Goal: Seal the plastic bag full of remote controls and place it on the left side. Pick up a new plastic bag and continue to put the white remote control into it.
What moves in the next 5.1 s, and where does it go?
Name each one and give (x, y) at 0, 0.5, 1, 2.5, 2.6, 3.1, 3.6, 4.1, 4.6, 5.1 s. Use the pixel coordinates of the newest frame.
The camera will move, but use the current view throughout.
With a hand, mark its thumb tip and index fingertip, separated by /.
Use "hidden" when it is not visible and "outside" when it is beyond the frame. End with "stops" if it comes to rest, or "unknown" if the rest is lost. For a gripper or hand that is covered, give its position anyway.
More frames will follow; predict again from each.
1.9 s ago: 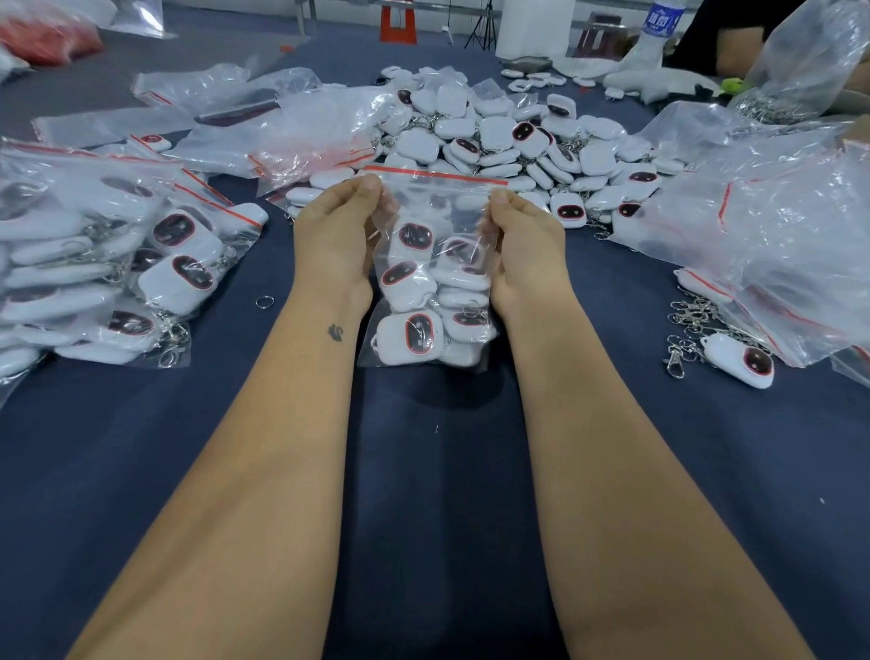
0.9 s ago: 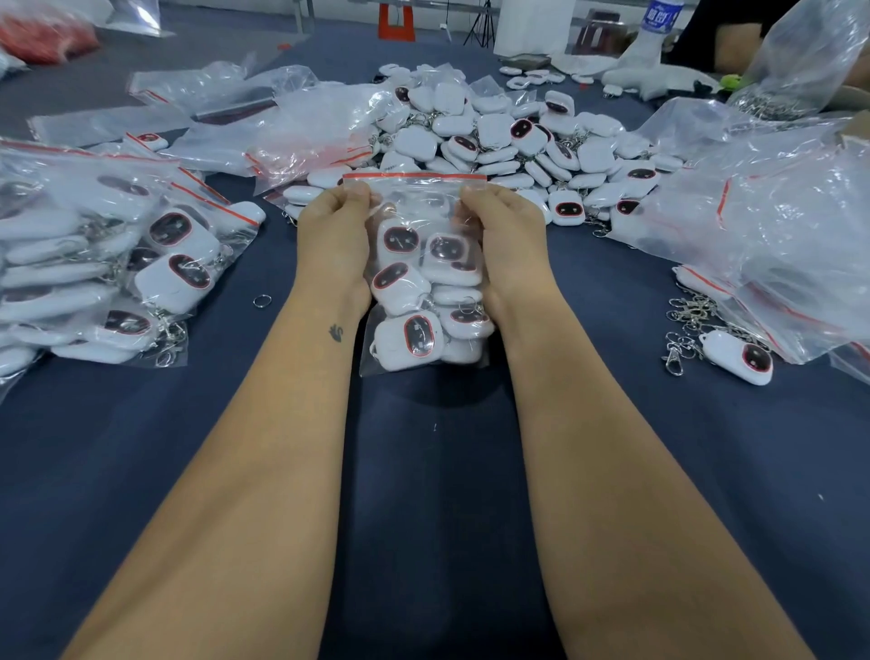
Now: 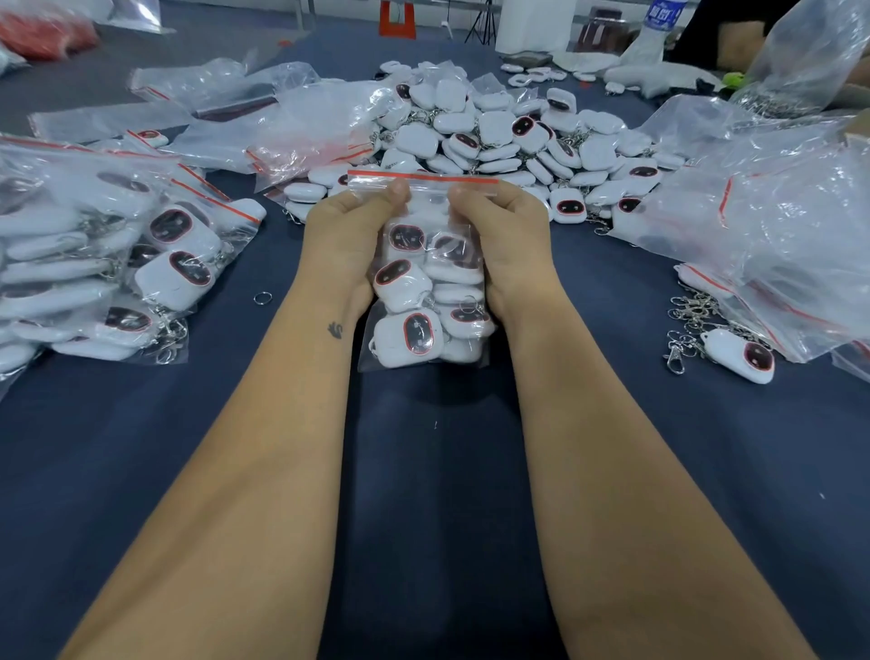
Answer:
clear zip bag full of remotes: (424, 272) (426, 274) (430, 276) (429, 278) (422, 282) (255, 283) (90, 291) (156, 259) stops
clear zip bag with red seal: hidden hidden hidden hidden hidden hidden hidden (297, 142) (392, 200) (403, 180)
left hand: (409, 192)/(409, 204) (432, 206)/(427, 208) (434, 199)/(433, 207) (372, 174)/(406, 196) (354, 179)/(382, 192) (233, 185)/(255, 192) (210, 155)/(233, 119) (287, 185)/(309, 179) (351, 205)/(382, 176) (372, 180)/(400, 184)
right hand: (445, 204)/(449, 202) (451, 212)/(447, 203) (448, 208)/(444, 204) (444, 198)/(447, 226) (448, 194)/(448, 227) (269, 262)/(273, 264) (217, 256)/(181, 243) (320, 188)/(317, 147) (422, 216)/(433, 183) (475, 206)/(485, 186)

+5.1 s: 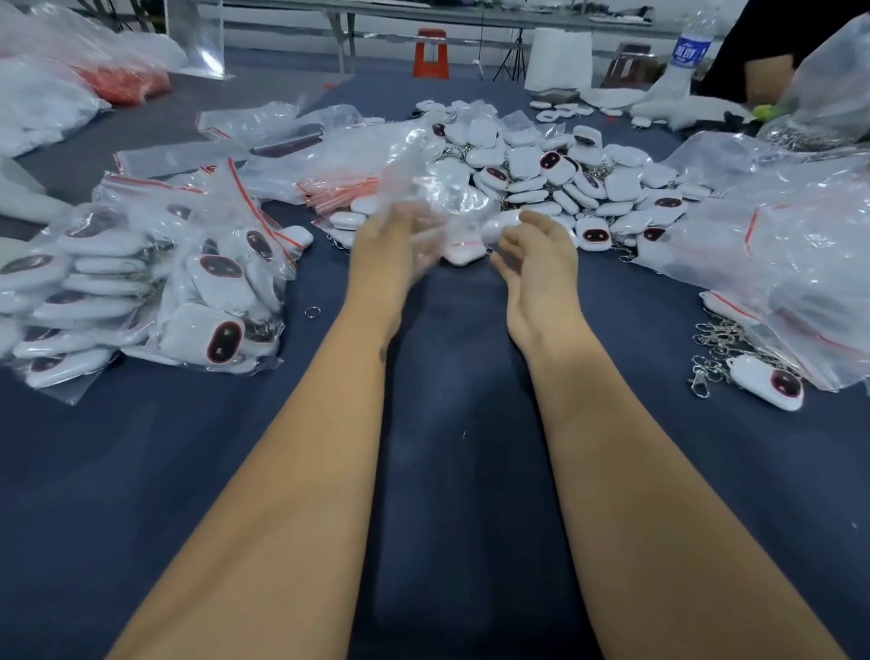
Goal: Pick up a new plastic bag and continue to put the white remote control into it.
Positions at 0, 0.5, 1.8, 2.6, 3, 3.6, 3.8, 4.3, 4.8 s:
clear zip bag with red seal: (438, 211) (392, 230) (407, 239) (279, 201) (310, 218) (355, 243) (364, 232) (367, 232) (380, 235)
white keychain remote: hidden hidden hidden hidden (409, 243) (440, 273) (443, 274) (490, 256) (483, 237)
white keychain remote: hidden hidden hidden hidden (500, 253) (576, 295) stops
left hand: (410, 211)/(435, 215) (380, 219)/(399, 206) (384, 216)/(395, 221) (278, 216)/(294, 194) unknown
right hand: (504, 235)/(513, 217) (443, 248)/(446, 231) (479, 241)/(492, 253) (383, 198)/(430, 159) (385, 247)/(406, 214) (434, 262)/(431, 269) (430, 271)/(433, 271) (489, 275)/(489, 261) (481, 242)/(497, 223)

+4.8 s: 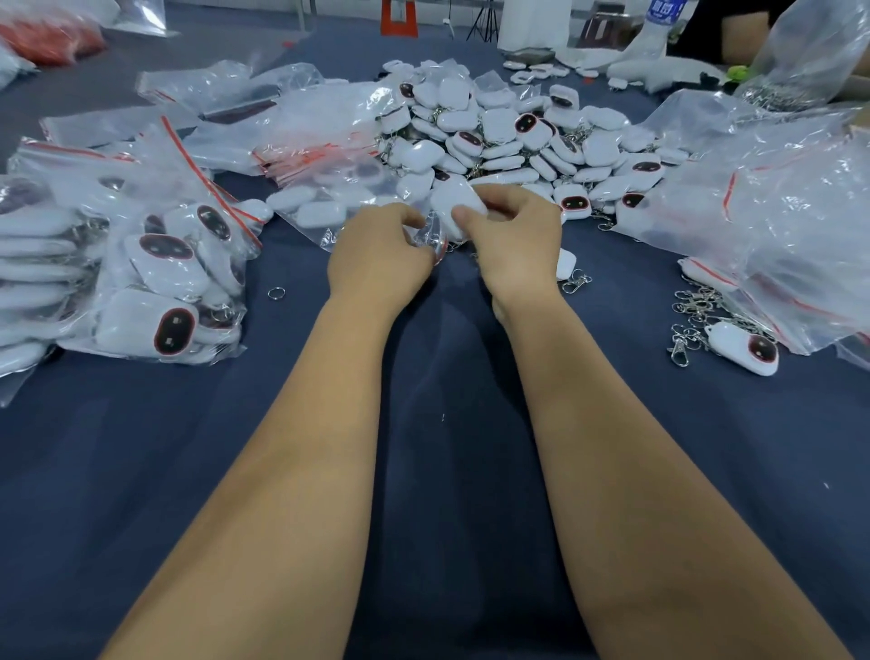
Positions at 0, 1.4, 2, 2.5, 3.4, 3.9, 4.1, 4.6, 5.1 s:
clear zip bag with red seal: (347, 207) (325, 201) (326, 215) (328, 213) (339, 215) stops
white keychain remote: (457, 207) (435, 198) (428, 198) (440, 197) (441, 217) stops
left hand: (430, 237)/(422, 214) (369, 230)/(374, 193) (400, 221)/(393, 195) (401, 238)/(419, 209) (411, 234)/(433, 238) (430, 223)/(442, 225) (424, 214)/(429, 232) (429, 210)/(436, 225) (421, 218)/(424, 244)
right hand: (455, 211)/(471, 192) (426, 214)/(434, 199) (428, 213)/(434, 202) (435, 211)/(442, 201) (436, 233)/(422, 226) (435, 229)/(433, 217) (438, 216)/(434, 215) stops

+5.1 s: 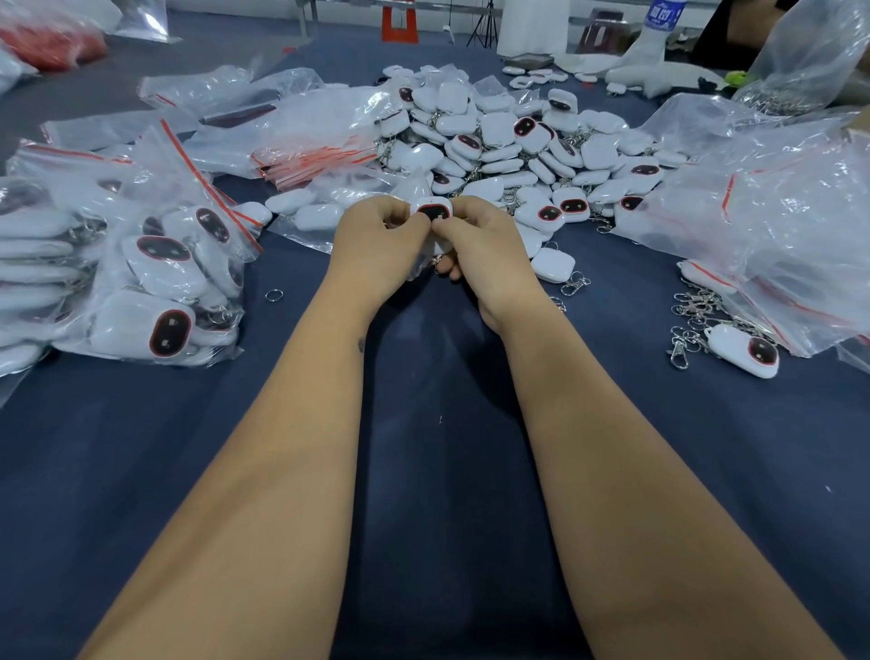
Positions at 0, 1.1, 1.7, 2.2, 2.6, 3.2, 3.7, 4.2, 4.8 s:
white keychain remote: (434, 219) (406, 187) hidden hidden hidden hidden hidden hidden hidden
white keychain remote: hidden hidden (453, 243) (448, 239) (452, 185) (440, 216) stops
left hand: (419, 219)/(423, 246) (385, 205)/(399, 146) (392, 247)/(435, 233) (404, 232)/(389, 185) (399, 242)/(421, 224) (400, 214)/(417, 196) (428, 220)/(433, 235) (405, 233)/(441, 216) (420, 219)/(423, 233)
right hand: (437, 221)/(426, 217) (437, 217)/(426, 193) (448, 244)/(435, 218) (440, 235)/(461, 228) (442, 193)/(447, 183) (437, 233)/(430, 211) (439, 215)/(430, 205) (435, 211)/(429, 207) (432, 215)/(426, 204)

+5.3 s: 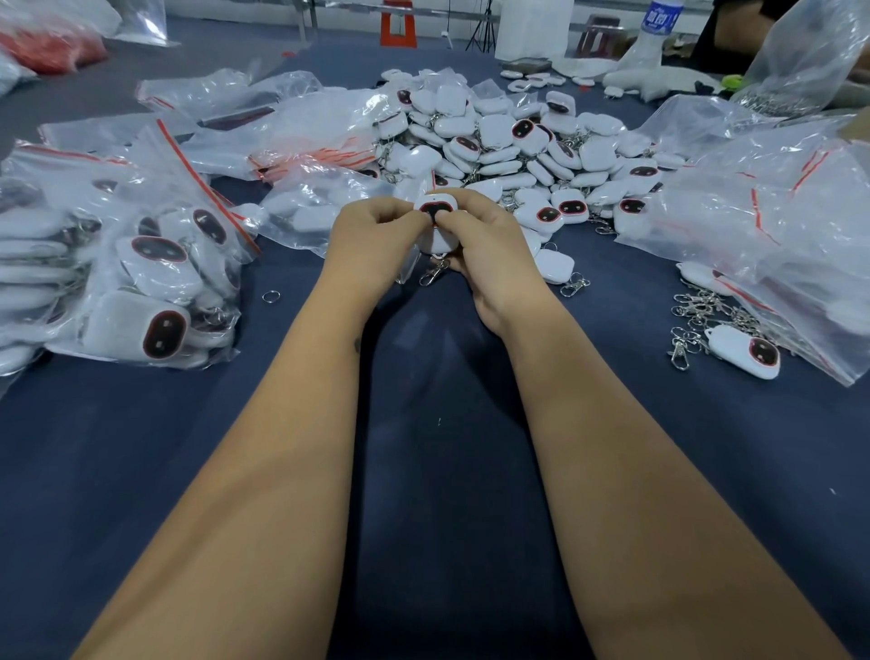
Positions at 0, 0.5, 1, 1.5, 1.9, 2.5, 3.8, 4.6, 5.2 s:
white keychain remote: (436, 220) (435, 221) (445, 204) (410, 240) hidden hidden hidden hidden hidden
white keychain remote: hidden hidden hidden (532, 244) (511, 241) (481, 237) (460, 210) (439, 219) (447, 220)
left hand: (425, 224)/(432, 239) (420, 216)/(424, 241) (409, 231)/(406, 175) (384, 219)/(400, 218) (414, 217)/(419, 207) (377, 244)/(374, 240) (430, 228)/(437, 206) (432, 216)/(443, 201) (436, 215)/(456, 171)
right hand: (434, 222)/(419, 205) (431, 230)/(419, 202) (438, 211)/(454, 194) (441, 215)/(427, 206) (492, 254)/(488, 230) (482, 256)/(492, 196) (447, 233)/(460, 195) (444, 243)/(431, 191) (450, 215)/(439, 198)

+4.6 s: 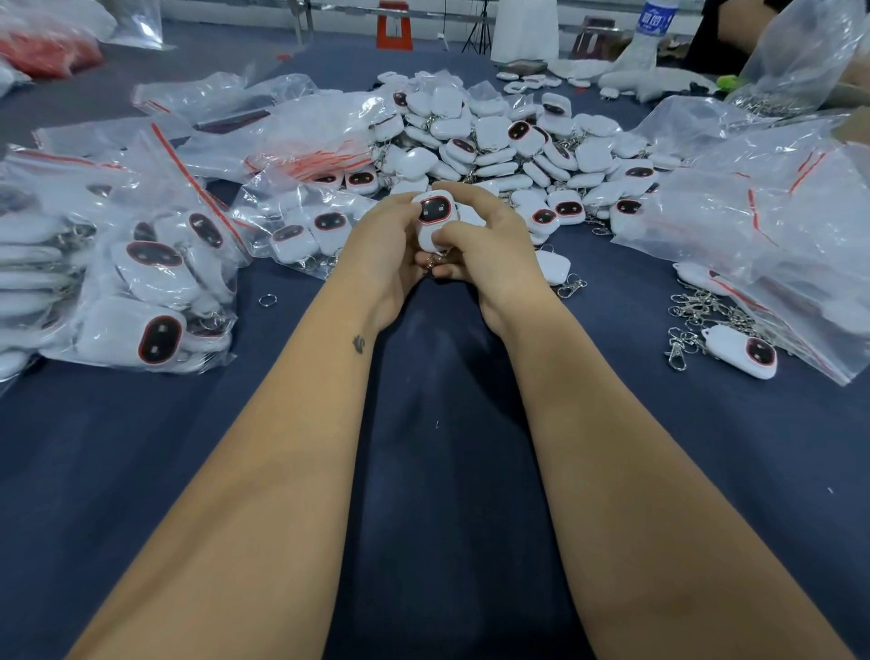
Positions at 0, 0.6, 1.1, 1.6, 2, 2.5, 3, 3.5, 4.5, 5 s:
clear zip bag with red seal: (309, 225) (309, 225) (309, 225) (309, 225) (309, 225) (309, 223) (314, 231) (313, 232) (327, 234) (327, 230)
white keychain remote: (436, 222) (445, 222) (443, 224) (439, 224) (442, 223) (462, 210) (439, 194) (465, 183) hidden hidden
white keychain remote: (552, 268) (552, 268) (552, 268) (552, 268) (552, 268) (552, 268) (552, 268) (552, 268) (552, 268) (470, 241)
left hand: (429, 219)/(441, 203) (433, 218)/(453, 173) (433, 228)/(459, 190) (431, 225)/(453, 192) (433, 219)/(456, 188) (398, 213)/(411, 201) (394, 227)/(403, 245) (400, 226)/(418, 231) (406, 224)/(423, 218) (393, 247)/(405, 200)
right hand: (441, 245)/(428, 193) (448, 218)/(436, 200) (445, 218)/(436, 207) (443, 223)/(433, 205) (442, 220)/(433, 205) (461, 213)/(462, 208) (428, 211)/(442, 188) (460, 182)/(471, 185) (480, 235)/(466, 218) (482, 259)/(474, 223)

